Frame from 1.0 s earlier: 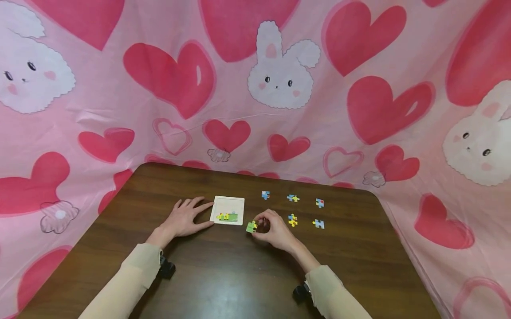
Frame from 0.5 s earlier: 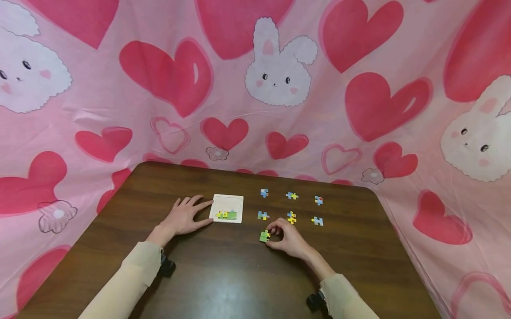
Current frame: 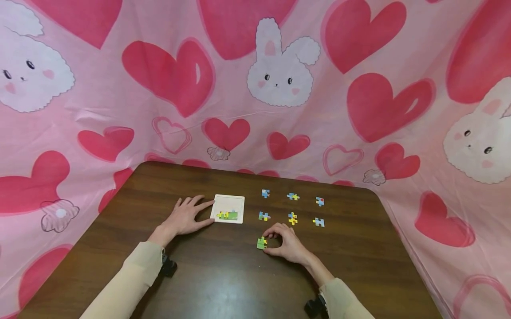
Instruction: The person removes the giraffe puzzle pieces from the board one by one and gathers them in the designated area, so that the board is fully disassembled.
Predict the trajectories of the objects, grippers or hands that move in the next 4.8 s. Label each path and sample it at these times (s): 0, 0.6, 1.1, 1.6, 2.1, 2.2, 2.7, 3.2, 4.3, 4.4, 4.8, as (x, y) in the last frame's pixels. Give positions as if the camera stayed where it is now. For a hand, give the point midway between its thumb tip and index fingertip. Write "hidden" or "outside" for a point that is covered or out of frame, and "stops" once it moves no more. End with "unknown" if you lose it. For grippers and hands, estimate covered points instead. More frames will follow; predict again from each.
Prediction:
yellow and green giraffe puzzle piece: (224, 215) (224, 215) (224, 215) (224, 215) (223, 214) (223, 214) (224, 213) (222, 214) (226, 209) (229, 205) (246, 206)
right hand: (263, 247) (244, 220) (226, 217) (226, 217) (225, 217) (225, 216) (224, 216) (222, 218) (226, 212) (230, 209) (247, 210)

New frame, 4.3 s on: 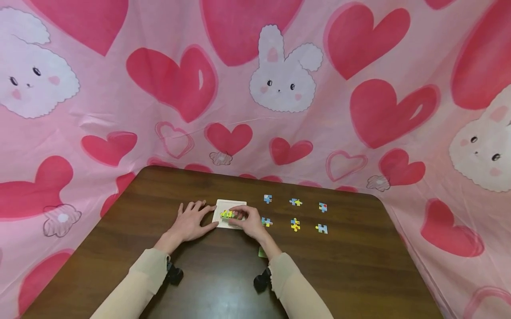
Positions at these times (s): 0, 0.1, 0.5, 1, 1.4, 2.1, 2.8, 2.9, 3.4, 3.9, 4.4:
yellow and green giraffe puzzle piece: (228, 214) (231, 210) (248, 212) (282, 234) (299, 254) (298, 261) stops
right hand: (227, 218) (231, 214) (249, 216) (285, 239) (303, 258) (300, 262) (260, 232) (252, 227) (233, 224) stops

